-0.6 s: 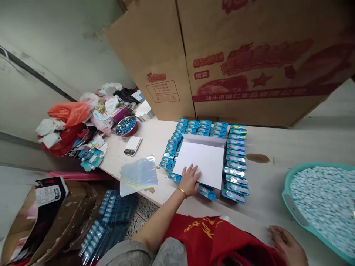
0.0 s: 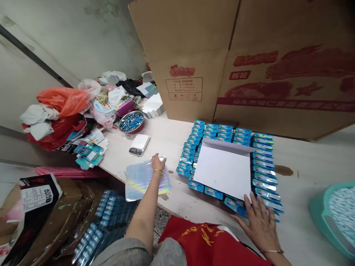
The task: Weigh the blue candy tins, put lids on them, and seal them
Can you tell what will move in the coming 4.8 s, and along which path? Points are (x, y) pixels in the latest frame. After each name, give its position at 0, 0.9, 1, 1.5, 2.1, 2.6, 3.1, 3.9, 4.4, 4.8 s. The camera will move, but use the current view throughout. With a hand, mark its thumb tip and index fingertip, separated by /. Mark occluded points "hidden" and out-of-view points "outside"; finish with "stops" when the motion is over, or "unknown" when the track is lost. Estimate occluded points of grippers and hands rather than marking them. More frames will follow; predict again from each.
white backing paper sheet: (225, 168) (212, 155) (198, 145) (170, 135) (173, 135) stops
holographic sticker sheet: (145, 180) (148, 174) (147, 175) (146, 173) (149, 169) stops
row of blue candy tins: (265, 172) (265, 172) (265, 172) (265, 172) (262, 164) (257, 165) (265, 168) (277, 172) (281, 170) (282, 171)
left hand: (165, 159)/(158, 155) (153, 161)/(150, 155) (153, 161)/(151, 155) (153, 158)/(148, 154) (276, 197)/(269, 171) (288, 191)/(278, 166) (302, 198)/(285, 171) (266, 136)/(267, 136) (264, 131)/(266, 134) (283, 205)/(266, 186)
right hand: (240, 214)/(248, 196) (211, 127)/(211, 129) (200, 118)/(201, 120) (174, 122)/(176, 114) (274, 134)/(281, 126) (260, 131)/(260, 125) (264, 133)/(263, 127) (268, 141)/(266, 133) (268, 133)/(269, 124) (269, 139)/(266, 132)

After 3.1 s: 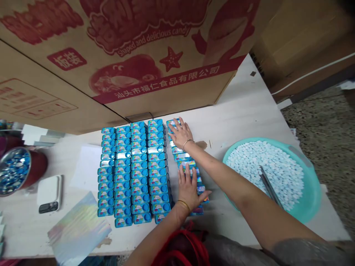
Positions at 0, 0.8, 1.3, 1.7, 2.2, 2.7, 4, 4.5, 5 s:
holographic sticker sheet: (80, 231) (80, 231) (80, 231) (80, 231) (80, 231) (85, 240) (91, 253) outside outside
row of blue candy tins: (186, 164) (194, 166) (195, 164) (197, 163) (201, 168) hidden (199, 163) stops
left hand: (210, 193)/(195, 169) (170, 139)/(175, 134) (166, 136)/(173, 133) (196, 218)/(186, 193) (201, 225)/(197, 207) (85, 220)/(83, 212) (61, 255)/(69, 243) outside outside
right hand: (170, 134)/(169, 125) (175, 143)/(172, 132) (172, 133)/(172, 121) (177, 137)/(174, 128) (176, 147)/(177, 132) unknown

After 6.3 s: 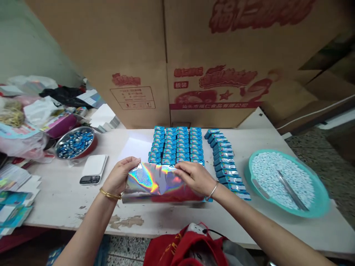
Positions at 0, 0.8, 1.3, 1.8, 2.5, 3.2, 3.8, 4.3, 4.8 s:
holographic sticker sheet: (162, 183) (176, 179) (176, 179) (175, 179) (175, 177) stops
holographic sticker strip: hidden hidden hidden hidden (195, 145) (202, 148) (199, 128) stops
left hand: (143, 160)/(137, 166) (182, 145)/(180, 147) (186, 145)/(182, 150) (193, 147)/(194, 147) (194, 147)/(192, 149) (200, 145)/(198, 148) (194, 127)/(193, 129) (194, 124)/(194, 125) (194, 126)/(191, 122)
right hand: (174, 170)/(176, 175) (189, 146)/(192, 151) (193, 143)/(194, 150) (194, 141)/(197, 150) (195, 138)/(194, 146) (194, 144)/(193, 144) (204, 126)/(204, 132) (203, 124)/(202, 128) (203, 130)/(199, 129)

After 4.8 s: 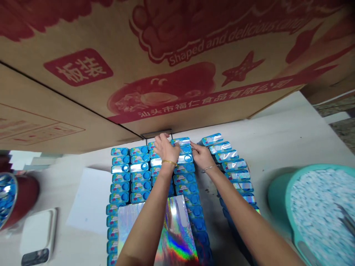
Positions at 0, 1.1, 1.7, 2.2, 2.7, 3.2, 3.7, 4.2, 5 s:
holographic sticker sheet: (158, 233) (166, 243) (164, 242) (164, 242) (164, 242) (164, 242) (165, 248) stops
holographic sticker strip: hidden hidden (179, 198) (186, 150) stops
holographic sticker strip: hidden hidden hidden hidden hidden hidden hidden (176, 206) (189, 156)
left hand: (177, 142)/(169, 135) (177, 203)/(181, 200) (166, 200)/(161, 204) (176, 151)/(176, 153) (178, 150)/(174, 144) (172, 175)/(177, 170) (172, 212)/(176, 205) (164, 212)/(159, 215) (182, 158)/(181, 159)
right hand: (192, 147)/(186, 142) (182, 194)/(184, 202) (193, 195)/(183, 195) (194, 149)/(196, 155) (194, 151)/(192, 147) (187, 179)/(185, 173) (178, 201)/(180, 197) (187, 208)/(180, 203) (197, 157)/(197, 162)

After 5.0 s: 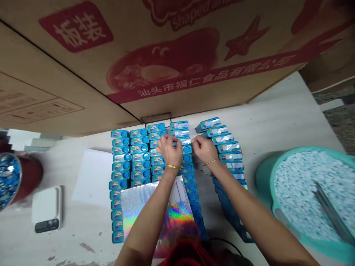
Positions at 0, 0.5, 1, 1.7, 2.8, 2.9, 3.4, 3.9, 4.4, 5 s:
holographic sticker sheet: (159, 216) (159, 216) (162, 218) (162, 217) (162, 217) (162, 217) (163, 219) (163, 222) (160, 224) (160, 224)
holographic sticker strip: hidden hidden hidden (171, 191) (184, 150) stops
holographic sticker strip: hidden hidden hidden hidden hidden hidden hidden hidden (173, 188) (188, 159)
left hand: (179, 141)/(177, 142) (176, 141)/(170, 136) (162, 188)/(166, 182) (161, 193)/(156, 194) (178, 152)/(171, 145) (176, 152)/(171, 143) (156, 188)/(159, 182) (163, 214)/(166, 212) (166, 188)/(162, 189) (180, 161)/(179, 162)
right hand: (193, 140)/(193, 145) (195, 149)/(190, 140) (173, 190)/(170, 182) (184, 195)/(177, 194) (195, 158)/(188, 152) (195, 158)/(188, 152) (169, 193)/(165, 184) (168, 192)/(165, 184) (181, 192)/(181, 197) (194, 157)/(196, 161)

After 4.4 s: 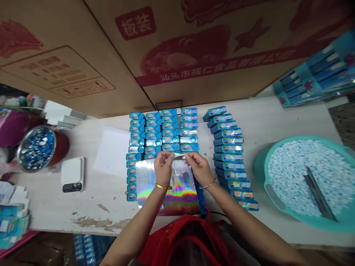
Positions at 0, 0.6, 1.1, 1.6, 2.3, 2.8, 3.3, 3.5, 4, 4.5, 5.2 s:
holographic sticker strip: (180, 155) (193, 138) (191, 139) stops
holographic sticker strip: hidden hidden hidden hidden hidden hidden hidden (155, 169) (191, 152) (194, 146) (188, 149)
left hand: (175, 153)/(171, 155) (187, 138)/(186, 139) (185, 138)/(179, 134) (180, 141)/(178, 134) (159, 160)/(159, 154) (159, 163)/(163, 158) (161, 177)/(160, 179) (149, 166)/(145, 171) (183, 150)/(181, 154) (188, 146)/(187, 146) (162, 156)/(162, 153)
right hand: (187, 156)/(186, 162) (199, 136)/(200, 140) (200, 137)/(198, 137) (207, 138)/(209, 128) (186, 152)/(185, 145) (165, 157)/(167, 160) (167, 156)/(168, 158) (167, 163)/(164, 155) (199, 151)/(200, 155) (202, 146)/(202, 148) (188, 155)/(184, 149)

